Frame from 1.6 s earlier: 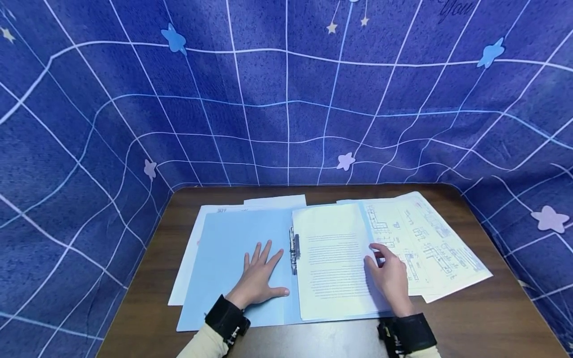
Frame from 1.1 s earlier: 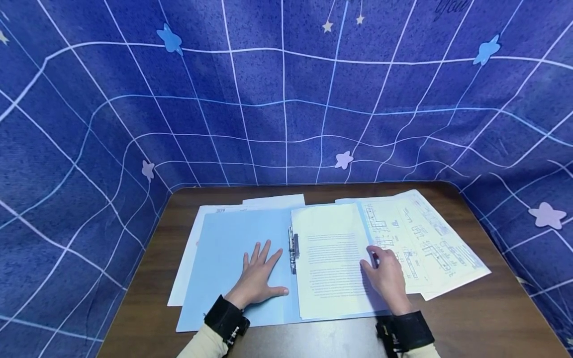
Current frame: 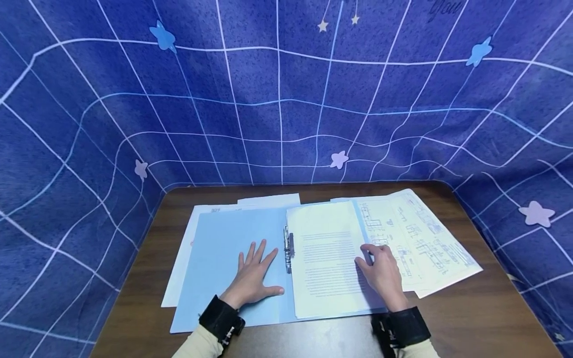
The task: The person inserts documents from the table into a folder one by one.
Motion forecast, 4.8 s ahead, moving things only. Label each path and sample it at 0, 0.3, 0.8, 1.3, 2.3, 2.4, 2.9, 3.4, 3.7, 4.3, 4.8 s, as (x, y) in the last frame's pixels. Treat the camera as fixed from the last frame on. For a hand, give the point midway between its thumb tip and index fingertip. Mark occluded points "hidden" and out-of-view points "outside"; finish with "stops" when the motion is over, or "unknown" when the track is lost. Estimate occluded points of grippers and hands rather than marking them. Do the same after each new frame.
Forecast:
white sheet with technical drawing: (427, 241) (427, 241) (427, 241) (427, 241) (427, 241) (427, 241) (427, 241) (427, 241) (427, 241) (420, 254) (421, 252)
right hand: (355, 253) (362, 246) (389, 236) (419, 234) (449, 234) (449, 235) (442, 237) stops

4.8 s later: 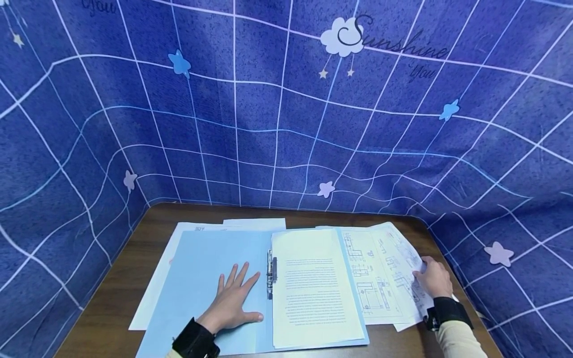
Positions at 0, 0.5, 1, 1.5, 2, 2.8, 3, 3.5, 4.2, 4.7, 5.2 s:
white sheet with technical drawing: (402, 273) (402, 274) (403, 274) (406, 273) (416, 262) (419, 242) (412, 243) (379, 252) (340, 271) (327, 277) (320, 281)
right hand: (414, 266) (418, 266) (421, 267) (427, 263) (448, 250) (460, 237) (450, 239) (414, 248) (370, 263) (354, 267) (346, 273)

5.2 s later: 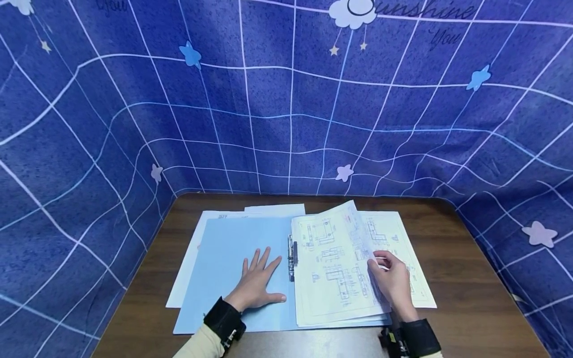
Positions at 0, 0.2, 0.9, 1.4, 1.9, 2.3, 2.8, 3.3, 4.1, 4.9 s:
right hand: (366, 258) (364, 259) (362, 261) (361, 263) (361, 265) (361, 266) (359, 267) (356, 269) (360, 263) (394, 261)

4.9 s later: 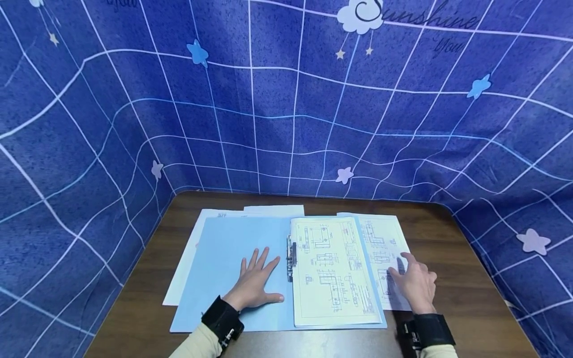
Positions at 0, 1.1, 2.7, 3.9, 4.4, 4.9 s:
technical drawing sheet with red stamp: (384, 259) (385, 258) (389, 260) (419, 245) (424, 240) (407, 244)
right hand: (391, 264) (392, 263) (414, 266) (458, 245) (470, 244) (448, 247)

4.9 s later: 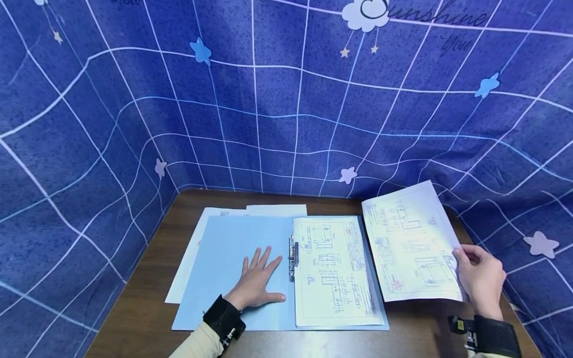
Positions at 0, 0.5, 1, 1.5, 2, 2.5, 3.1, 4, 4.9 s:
technical drawing sheet with red stamp: (411, 246) (382, 251) (357, 259) (348, 260) (344, 261) (342, 263) (339, 264) (335, 265) (334, 269)
right hand: (453, 249) (419, 250) (392, 255) (381, 256) (376, 257) (374, 258) (371, 259) (368, 260) (364, 266)

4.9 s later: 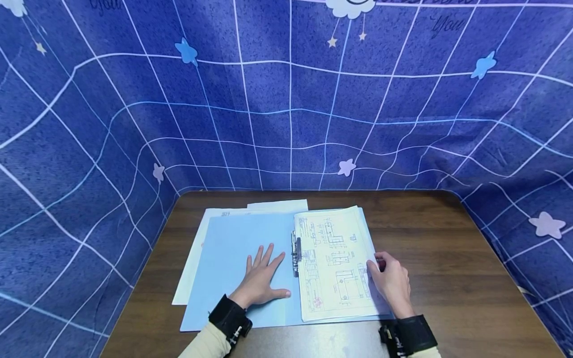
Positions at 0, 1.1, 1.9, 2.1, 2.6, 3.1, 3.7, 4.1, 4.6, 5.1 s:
right hand: (366, 259) (327, 269) (327, 275) unknown

